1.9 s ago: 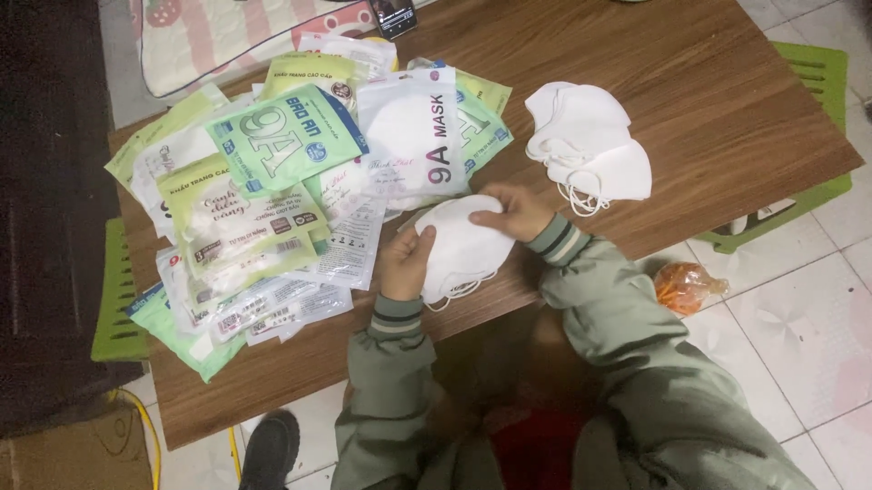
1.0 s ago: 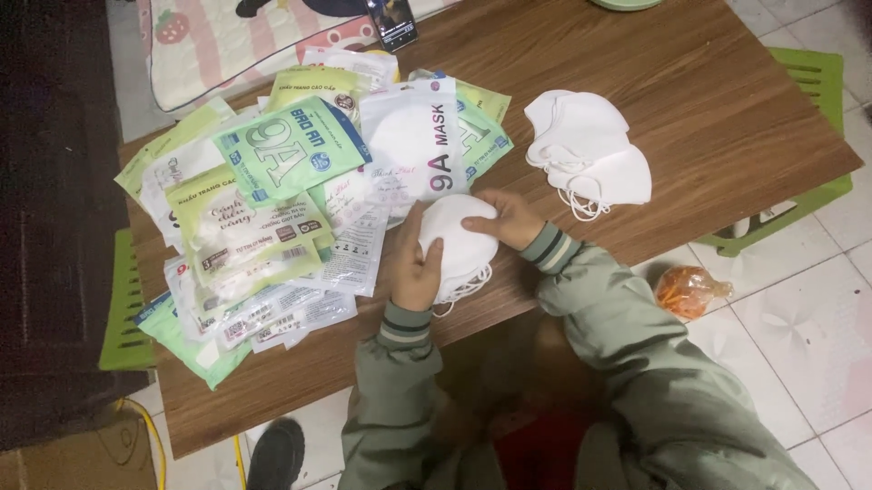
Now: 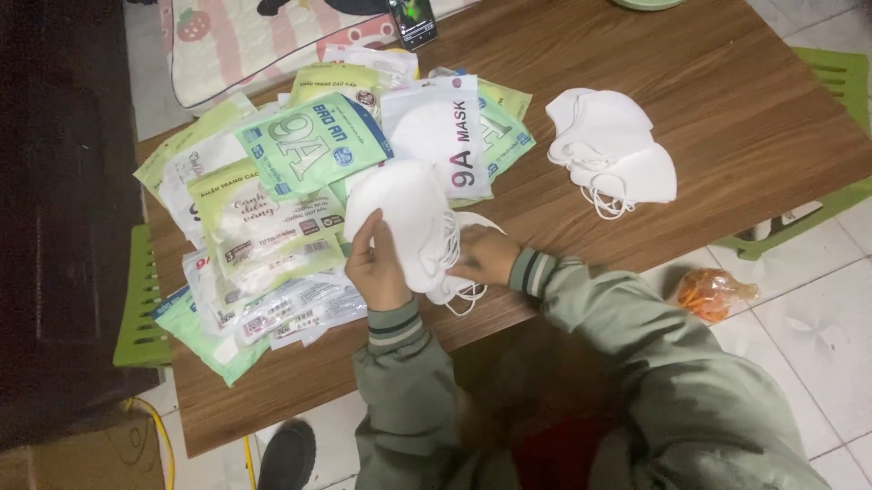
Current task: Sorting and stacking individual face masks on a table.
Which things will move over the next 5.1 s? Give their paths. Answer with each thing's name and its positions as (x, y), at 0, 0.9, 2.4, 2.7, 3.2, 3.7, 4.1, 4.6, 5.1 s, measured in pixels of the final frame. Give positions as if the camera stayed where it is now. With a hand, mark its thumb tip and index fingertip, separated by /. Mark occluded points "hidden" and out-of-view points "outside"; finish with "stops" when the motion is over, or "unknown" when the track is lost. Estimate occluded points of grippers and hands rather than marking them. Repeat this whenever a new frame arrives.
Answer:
stack of white face masks: (406, 222) (432, 265) (448, 241) (448, 250) (462, 257) (462, 260) (465, 262) (452, 258) (449, 253)
small bunch of white face masks: (461, 261) (522, 218) (553, 218) stops
white face mask: hidden hidden (501, 243) (479, 254) (467, 260) (468, 263) (469, 266) (456, 261) (453, 256)
white face mask: hidden hidden hidden hidden (536, 215) (536, 215) (536, 219) (523, 240) (532, 266)
left hand: (380, 227)/(375, 213) (416, 261)/(418, 251) (457, 239)/(446, 226) (438, 235)/(444, 230) (441, 236)/(448, 237) (440, 238)/(447, 239) (442, 240)/(449, 242) (433, 238)/(437, 238) (428, 237)/(434, 236)
right hand: (445, 273)/(445, 251) (537, 210)/(552, 215) (498, 221)/(494, 215) (480, 225)/(476, 220) (520, 197)/(520, 167) (527, 209)/(528, 170) (530, 205)/(529, 183) (512, 238)/(509, 222) (529, 251)/(511, 238)

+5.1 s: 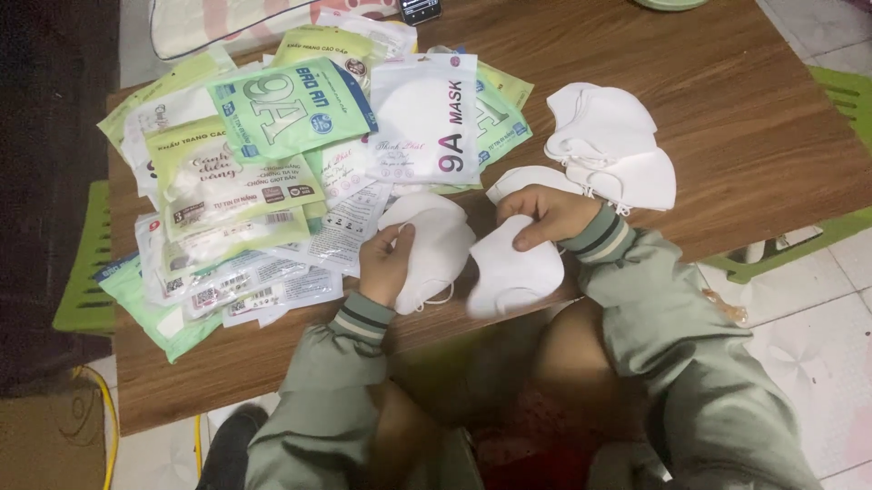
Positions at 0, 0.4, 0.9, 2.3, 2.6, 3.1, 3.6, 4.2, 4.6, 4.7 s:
stack of white face masks: (428, 245) (438, 257) (443, 256) (455, 261) (455, 261) (457, 264) (454, 265) (446, 263) (434, 260) (444, 264)
white face mask: (515, 267) (472, 259) (462, 264) (459, 262) (458, 264) (459, 266) (457, 266) (448, 264) hidden hidden
white face mask: hidden hidden hidden (525, 218) (525, 218) (529, 219) (528, 216) (515, 202) (481, 261) (470, 269)
left hand: (407, 225)/(414, 225) (429, 232)/(435, 232) (438, 235)/(439, 237) (433, 236)/(436, 239) (437, 242)/(438, 243) (437, 247)/(439, 242) (438, 248)/(436, 231) (427, 247)/(434, 236) (434, 235)/(435, 238) (447, 245)/(445, 245)
right hand: (513, 250)/(495, 235) (464, 231)/(464, 223) (454, 223)/(457, 224) (513, 213)/(525, 170) (513, 214)/(526, 177) (513, 215)/(530, 181) (523, 192)/(526, 173) (524, 163)/(521, 156) (478, 215)/(468, 213) (464, 227)/(455, 221)

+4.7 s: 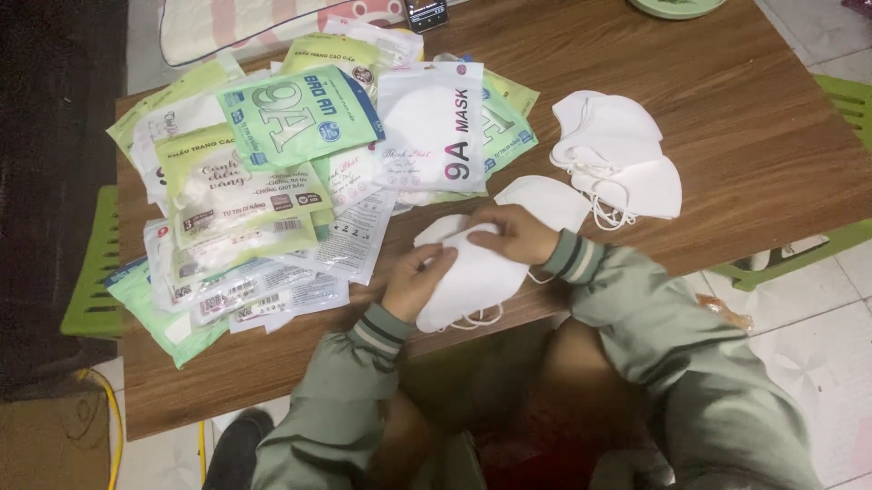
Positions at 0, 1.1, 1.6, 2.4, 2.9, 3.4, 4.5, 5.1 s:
white face mask: hidden (534, 222) (521, 191) (486, 260) (473, 275) (463, 271) stops
white face mask: hidden hidden hidden hidden (540, 207) (540, 207) (529, 222) (516, 193)
left hand: (453, 251)/(451, 251) (445, 251)/(451, 252) (436, 242)/(420, 237) (437, 237)/(447, 246) (450, 244)/(463, 252) (440, 238)/(452, 246) (445, 255)/(455, 246) (439, 250)/(443, 239)
right hand: (470, 233)/(461, 227) (527, 211)/(535, 177) (544, 153)/(545, 149) (479, 222)/(473, 215) (459, 238)/(455, 232) (456, 237)/(453, 219) (523, 207)/(532, 175) (523, 174)/(532, 158)

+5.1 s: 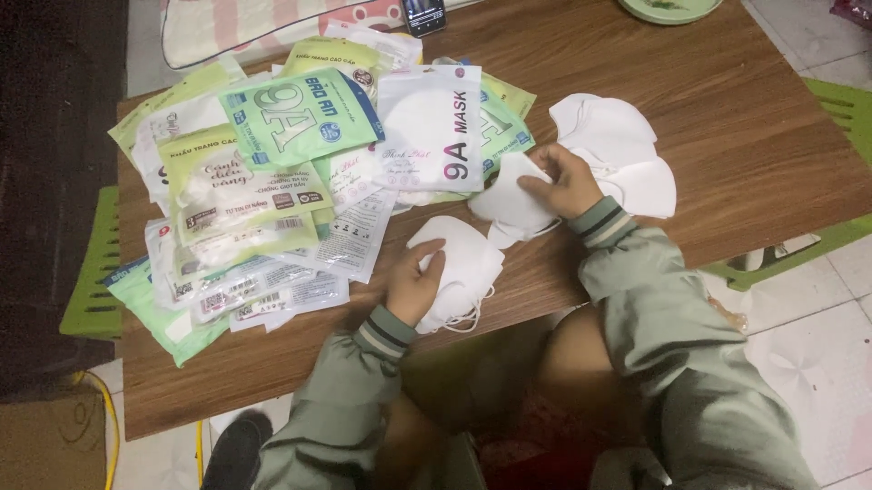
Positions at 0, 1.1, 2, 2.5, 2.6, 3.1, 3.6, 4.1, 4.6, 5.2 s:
stack of white face masks: (456, 269) (452, 277) (459, 273) (459, 273) (458, 274) (455, 271) (450, 277) (457, 273) (431, 251) (440, 261)
white face mask: (515, 195) (469, 272) (462, 273) (462, 273) (461, 274) (459, 271) hidden hidden hidden hidden
white face mask: (512, 230) (512, 230) (523, 206) (529, 226) (528, 228) (523, 178) (510, 254) (493, 269) (480, 246) (476, 259)
small bunch of white face masks: hidden hidden hidden hidden hidden hidden hidden hidden (468, 293) (528, 233)
left hand: (439, 251)/(443, 240) (445, 244)/(452, 254) (445, 245)/(450, 251) (444, 243)/(449, 251) (444, 244)/(449, 251) (434, 242)/(435, 243) (428, 246)/(434, 237) (436, 245)/(440, 244) (401, 232)/(404, 227) (412, 236)/(415, 232)
right hand: (521, 176)/(530, 160) (462, 246)/(461, 238) (529, 201)/(532, 184) (522, 204)/(530, 178) (524, 205)/(529, 186) (539, 159)/(545, 152) (483, 226)/(472, 206) (474, 216)/(472, 195) (458, 243)/(452, 200) (538, 204)/(541, 197)

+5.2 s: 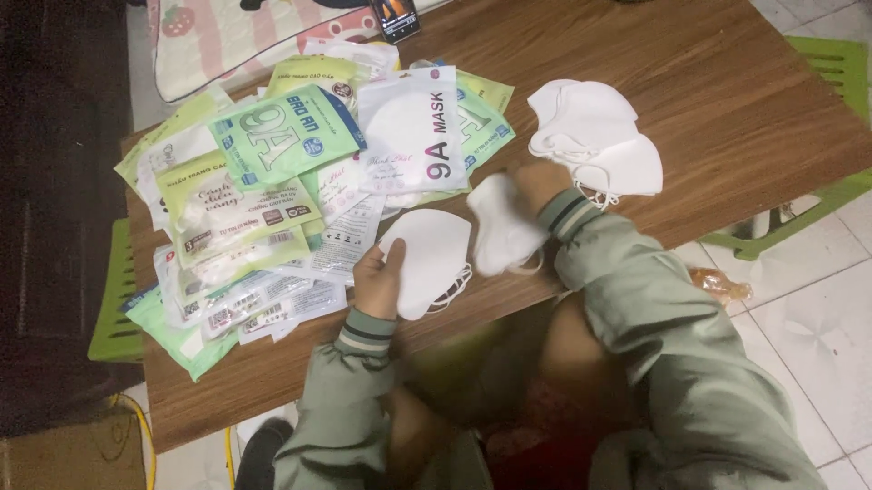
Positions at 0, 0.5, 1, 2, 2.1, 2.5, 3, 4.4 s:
stack of white face masks: (429, 259) (433, 262) (433, 259) (434, 258) (432, 264) (443, 265) (449, 266) (462, 276)
small bunch of white face masks: (505, 223) (500, 199) stops
white face mask: hidden hidden (507, 210) (489, 212) (477, 234) (448, 259) (451, 268) (463, 276)
left hand: (399, 238)/(403, 233) (407, 238)/(413, 237) (407, 238)/(413, 238) (409, 234)/(417, 237) (418, 232)/(426, 237) (420, 233)/(426, 241) (426, 248)/(431, 242) (442, 255)/(441, 257)
right hand: (524, 192)/(527, 185) (526, 167)/(525, 155) (510, 197)/(515, 171) (483, 188)/(481, 182) (468, 208)/(463, 202) (437, 223)/(435, 216) (376, 41)/(380, 18) (430, 158)/(421, 137)

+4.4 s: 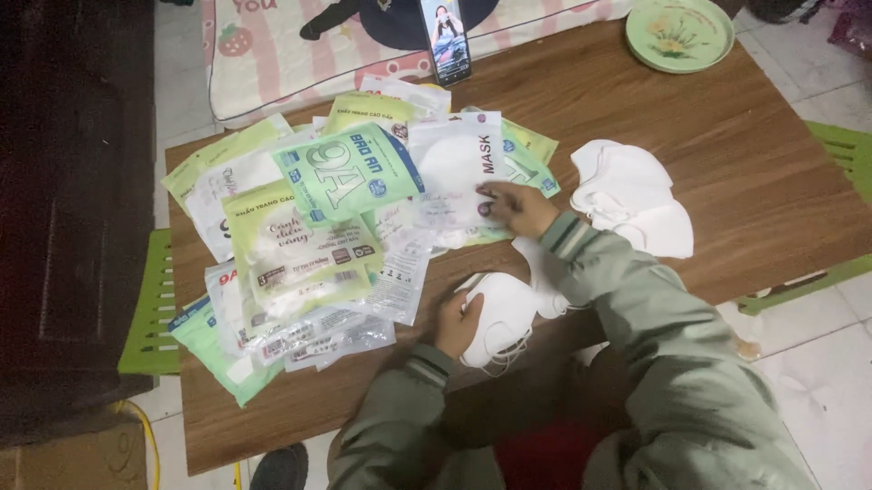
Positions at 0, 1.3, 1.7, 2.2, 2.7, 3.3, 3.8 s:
stack of white face masks: (496, 316) (499, 317) (502, 313) (493, 302) (481, 296) (485, 308) (485, 295)
white face mask: (496, 316) (499, 318) (502, 313) (492, 302) (480, 296) hidden hidden
white face mask: hidden hidden (554, 268) (548, 266) (556, 251) (500, 306) (488, 294)
left hand: (480, 295)/(474, 294) (480, 295)/(484, 283) (484, 290)/(481, 300) (476, 274)/(461, 270) (453, 274)/(456, 268) (482, 280)/(490, 287) (461, 275)/(471, 277)
right hand: (489, 212)/(480, 190) (439, 120)/(431, 107) (536, 244)/(545, 208) (553, 252)/(563, 240) (569, 221)/(570, 216) (493, 275)/(492, 269) (539, 255)/(549, 214)

